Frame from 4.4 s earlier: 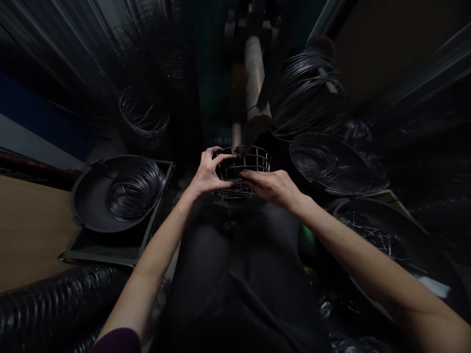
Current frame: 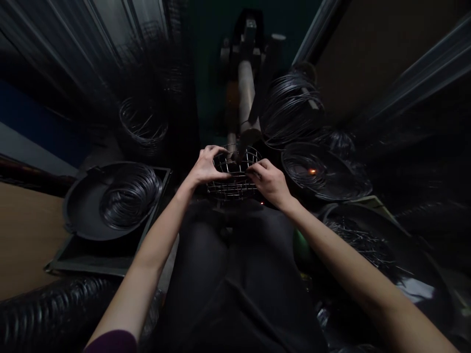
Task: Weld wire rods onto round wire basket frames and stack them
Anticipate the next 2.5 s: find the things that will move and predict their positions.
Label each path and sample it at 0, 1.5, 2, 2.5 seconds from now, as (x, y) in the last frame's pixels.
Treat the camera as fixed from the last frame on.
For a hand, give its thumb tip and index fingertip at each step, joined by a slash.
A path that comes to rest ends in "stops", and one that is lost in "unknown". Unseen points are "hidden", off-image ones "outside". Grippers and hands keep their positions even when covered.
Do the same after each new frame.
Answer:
round wire basket frame: (234, 174) (229, 157) (231, 165) (236, 187)
left hand: (229, 177)/(227, 154) (214, 181)/(207, 149) (215, 181)/(196, 151) (229, 202)/(226, 176)
right hand: (249, 173)/(247, 171) (345, 238)/(345, 236) (345, 230)/(342, 235) (266, 207)/(264, 205)

